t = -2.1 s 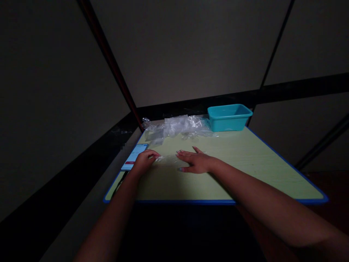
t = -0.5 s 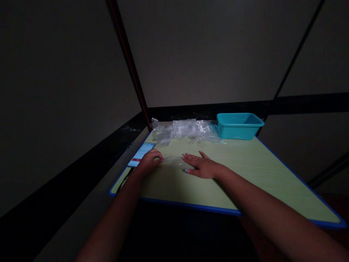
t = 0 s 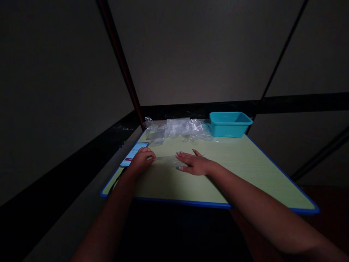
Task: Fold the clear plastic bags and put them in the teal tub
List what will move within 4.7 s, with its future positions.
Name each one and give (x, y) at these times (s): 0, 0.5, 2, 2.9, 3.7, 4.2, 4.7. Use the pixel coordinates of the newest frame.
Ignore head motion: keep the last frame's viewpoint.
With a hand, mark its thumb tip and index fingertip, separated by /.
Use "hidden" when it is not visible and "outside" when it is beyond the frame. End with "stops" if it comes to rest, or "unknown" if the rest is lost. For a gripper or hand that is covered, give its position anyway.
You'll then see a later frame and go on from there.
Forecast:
left hand: (154, 159)/(155, 160) (153, 158)/(155, 160) (165, 165)/(166, 158) (161, 166)/(159, 157) (174, 161)/(169, 153) (169, 161)/(162, 152) (171, 161)/(166, 152)

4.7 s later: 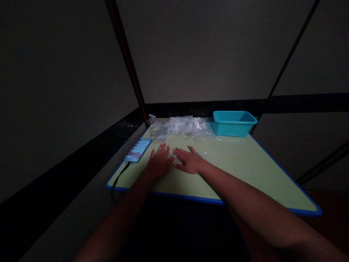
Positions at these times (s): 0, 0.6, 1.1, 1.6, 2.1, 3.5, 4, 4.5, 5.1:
left hand: (173, 157)/(169, 148) (171, 161)/(168, 151) (175, 162)/(171, 153) (172, 164)/(166, 155) (176, 168)/(173, 155) (162, 144)/(163, 141) (164, 153)/(164, 150) (161, 154)/(161, 152) (161, 153)/(161, 153)

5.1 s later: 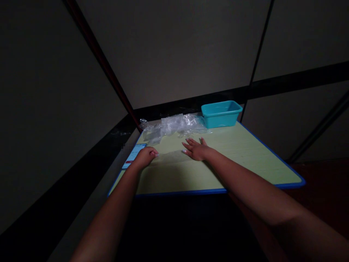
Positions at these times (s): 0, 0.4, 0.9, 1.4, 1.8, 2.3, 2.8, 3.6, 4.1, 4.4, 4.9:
clear plastic bag: (174, 156) (173, 157) (173, 156) (173, 157) (173, 157) (170, 157) (177, 157) (183, 155) stops
left hand: (157, 155)/(157, 155) (156, 155)/(156, 153) (155, 156)/(155, 155) (154, 156)/(155, 157) (154, 159)/(155, 160) (149, 165)/(155, 161) (147, 166)/(154, 161) (162, 158)/(164, 153) (166, 157)/(163, 153) (163, 162)/(162, 155) (164, 158)/(159, 153)

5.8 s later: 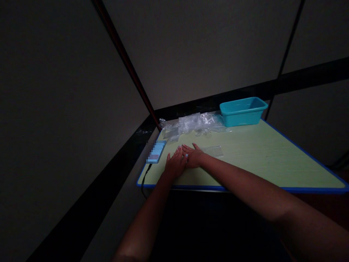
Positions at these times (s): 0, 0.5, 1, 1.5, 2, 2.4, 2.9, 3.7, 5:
clear plastic bag: (203, 152) (200, 153) (195, 153) (197, 153) (197, 151) (195, 152) (195, 152) (194, 153) (198, 153)
left hand: (185, 155)/(182, 147) (182, 157)/(176, 152) (182, 157)/(176, 151) (186, 155)/(178, 146) (182, 139)/(181, 139) (171, 142)/(176, 140) (167, 139)/(174, 138) (171, 143)/(177, 141) (184, 163)/(186, 154)
right hand: (182, 166)/(177, 150) (179, 166)/(177, 150) (205, 155)/(205, 142) unknown

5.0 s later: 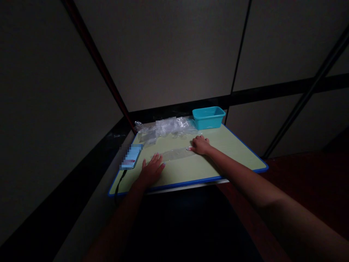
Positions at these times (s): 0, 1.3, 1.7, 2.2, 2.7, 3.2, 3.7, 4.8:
clear plastic bag: (176, 154) (177, 154) (176, 154) (177, 154) (176, 154) (177, 153) (176, 150) (163, 156)
right hand: (188, 149)/(193, 146) (189, 152)/(193, 149) (188, 151)/(194, 153) (191, 149)/(194, 152) (188, 148)/(189, 149) (189, 145)/(189, 143) (183, 137)/(183, 135) (155, 146)/(151, 139)

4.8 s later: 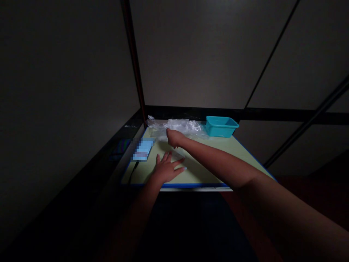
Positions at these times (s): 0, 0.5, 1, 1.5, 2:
right hand: (171, 143)/(167, 135) (176, 133)/(177, 135) (176, 149)/(176, 149) (167, 153)/(167, 152) (167, 155)/(166, 155)

